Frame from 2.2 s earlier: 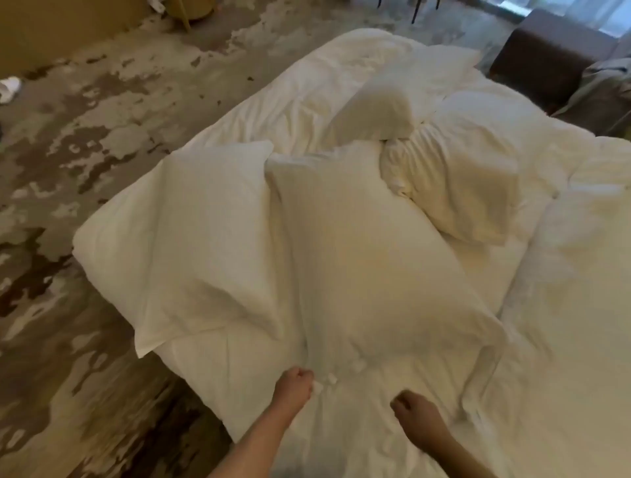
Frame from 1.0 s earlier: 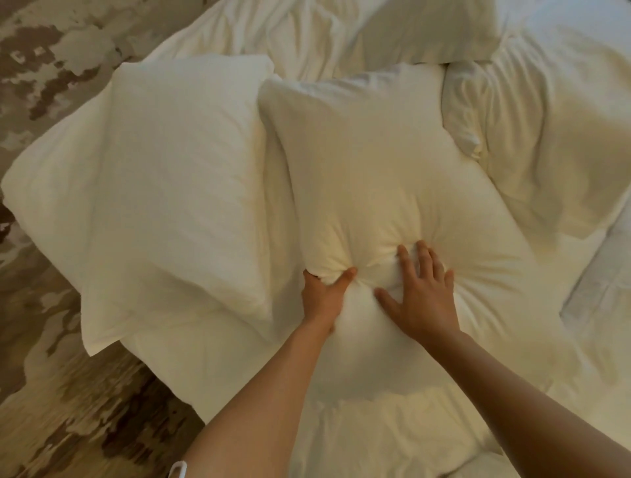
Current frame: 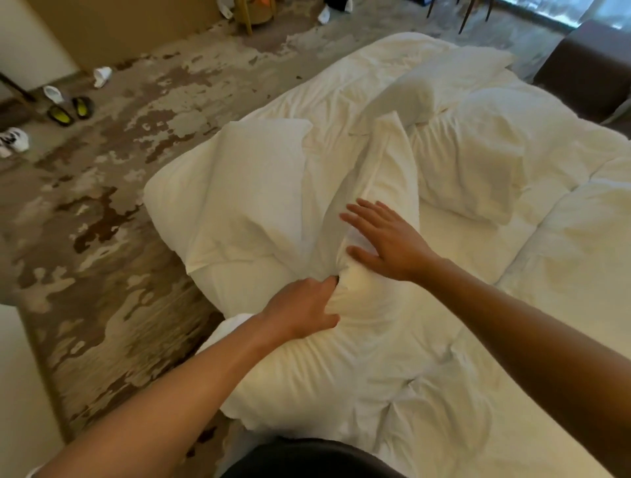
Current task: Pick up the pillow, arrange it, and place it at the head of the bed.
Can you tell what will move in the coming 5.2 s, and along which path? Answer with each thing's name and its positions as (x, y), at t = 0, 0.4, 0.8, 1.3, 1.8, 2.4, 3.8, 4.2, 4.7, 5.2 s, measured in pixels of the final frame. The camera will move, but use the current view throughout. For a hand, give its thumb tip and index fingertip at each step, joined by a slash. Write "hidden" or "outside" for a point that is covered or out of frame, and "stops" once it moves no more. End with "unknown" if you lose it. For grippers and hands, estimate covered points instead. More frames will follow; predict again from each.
large white pillow: (340, 306) (354, 328) (394, 307) (476, 386) (448, 402) (474, 424) (445, 382) (453, 379) (506, 449) outside
left hand: (339, 316)/(335, 282) (331, 334)/(316, 296) (358, 273)/(340, 242) (477, 318)/(481, 293) (440, 330)/(445, 313) (455, 328)/(457, 316) (459, 305)/(450, 308) (471, 300)/(455, 301) (559, 333)/(535, 331) outside
right hand: (347, 245)/(344, 214) (341, 266)/(375, 280) (409, 242)/(437, 277) (550, 355)/(556, 396) (495, 438)/(525, 435) (565, 443)/(571, 453) (568, 463)/(569, 473) (584, 471)/outside outside outside

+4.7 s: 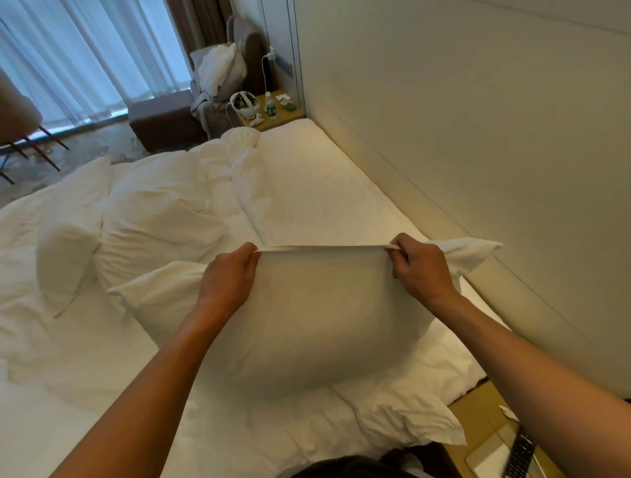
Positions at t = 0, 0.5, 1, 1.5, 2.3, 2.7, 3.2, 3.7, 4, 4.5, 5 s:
large white pillow: (317, 315) (387, 319) (384, 329) (389, 323) (394, 296) (416, 306) (412, 320) (407, 308) (404, 285) (411, 310) (406, 293)
left hand: (255, 254)/(252, 265) (382, 255)/(381, 261) (389, 270)/(387, 272) (373, 254)/(369, 256) (378, 194)/(377, 204) (399, 192)/(400, 199) (387, 213)/(381, 216) (376, 190)/(376, 200) (384, 147)/(383, 156) (400, 206)/(401, 203) (400, 169)/(401, 175)
right hand: (391, 247)/(392, 253) (510, 272)/(511, 282) (515, 292)/(516, 297) (510, 271)/(517, 279) (533, 235)/(534, 253) (548, 250)/(546, 266) (544, 274)/(534, 290) (543, 265)/(528, 273) (546, 234)/(542, 255) (505, 255)/(497, 269) (501, 231)/(495, 247)

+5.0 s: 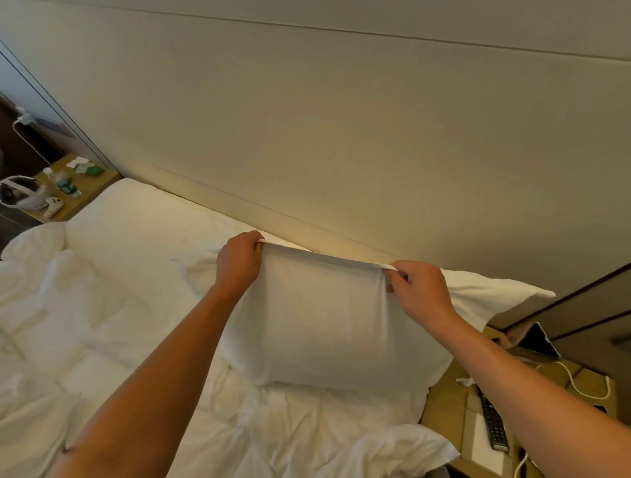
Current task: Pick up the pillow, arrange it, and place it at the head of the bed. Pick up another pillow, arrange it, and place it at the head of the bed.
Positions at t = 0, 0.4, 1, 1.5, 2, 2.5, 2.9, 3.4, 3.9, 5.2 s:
large white pillow: (330, 317) (326, 272) (335, 266) (308, 255) stops
left hand: (255, 240)/(260, 243) (249, 173)/(254, 171) (331, 274)/(316, 256) (350, 326)/(338, 321) outside outside unknown
right hand: (391, 269)/(393, 288) (377, 211)/(372, 227) (374, 272)/(372, 251) (400, 326)/(396, 307) outside outside outside outside outside outside

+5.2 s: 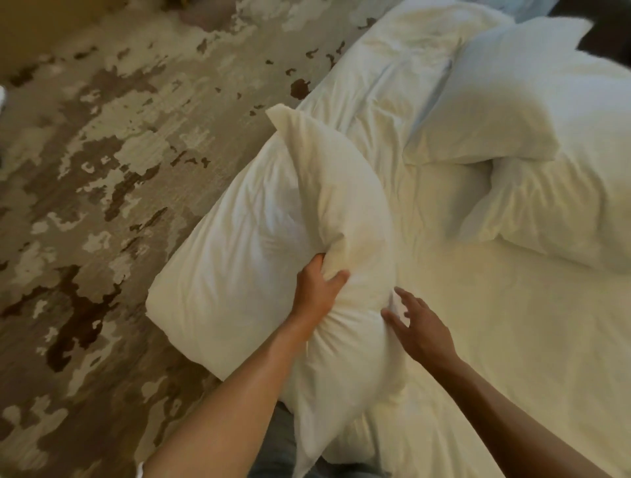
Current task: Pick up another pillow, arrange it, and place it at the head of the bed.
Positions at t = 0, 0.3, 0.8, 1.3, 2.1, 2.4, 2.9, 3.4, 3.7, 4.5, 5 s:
smaller white pillow: (345, 276) (367, 321) (384, 373) (372, 357) (364, 358) (362, 363) (414, 404) outside outside outside outside
left hand: (348, 273)/(338, 261) (404, 327)/(400, 310) (404, 360)/(387, 356) (344, 320)/(340, 325) (337, 316)/(334, 313) (332, 313)/(320, 327) (422, 375)/(405, 381) outside outside outside outside
right hand: (383, 310)/(397, 286) (451, 316)/(485, 273) (452, 382)/(482, 398) (461, 350)/(461, 352) (452, 366)/(462, 379) (459, 374)/(458, 389) outside outside unknown

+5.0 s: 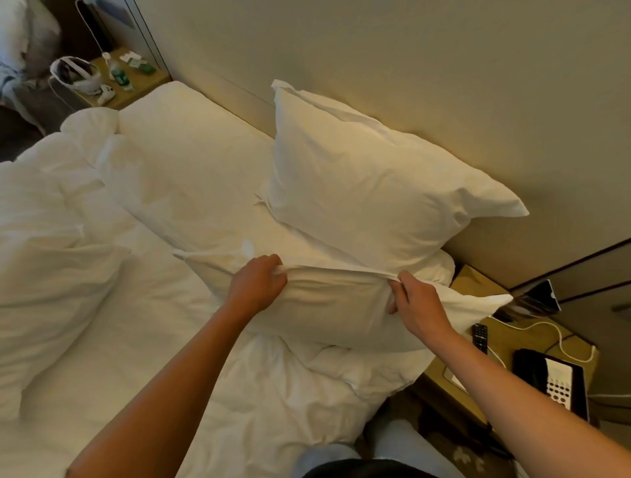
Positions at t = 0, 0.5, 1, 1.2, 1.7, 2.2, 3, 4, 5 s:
smaller white pillow: (335, 306) (334, 296) (331, 296) (326, 291) (319, 245) (323, 222) (312, 221) (320, 193) (333, 194)
left hand: (284, 271)/(279, 270) (260, 251)/(263, 259) (262, 255)/(264, 264) (257, 246)/(261, 257) (256, 164)/(260, 177) (295, 235)/(282, 219) (297, 252)/(266, 231) (321, 223)/(290, 212) (335, 232)/(304, 222)
right hand: (393, 279)/(398, 295) (392, 274)/(397, 289) (387, 280)/(386, 286) (388, 274)/(388, 288) (388, 230)/(382, 245) (351, 223)/(358, 203) (298, 212)/(304, 212) (328, 179)/(334, 183) (348, 207)/(355, 192)

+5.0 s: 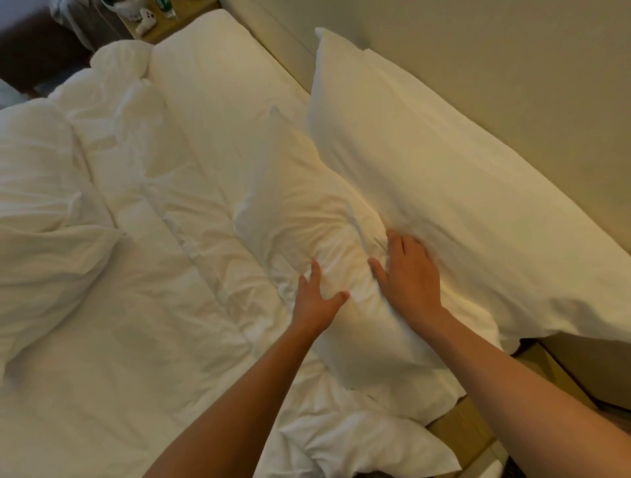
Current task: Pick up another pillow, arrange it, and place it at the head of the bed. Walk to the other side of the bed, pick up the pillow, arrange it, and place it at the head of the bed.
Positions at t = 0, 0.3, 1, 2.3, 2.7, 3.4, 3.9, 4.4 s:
smaller white pillow: (340, 266) (340, 271) outside hidden hidden hidden hidden hidden
left hand: (347, 290)/(311, 259) (348, 296)/(316, 277) outside unknown
right hand: (374, 261)/(393, 237) (375, 280)/(390, 239) outside outside outside outside outside outside

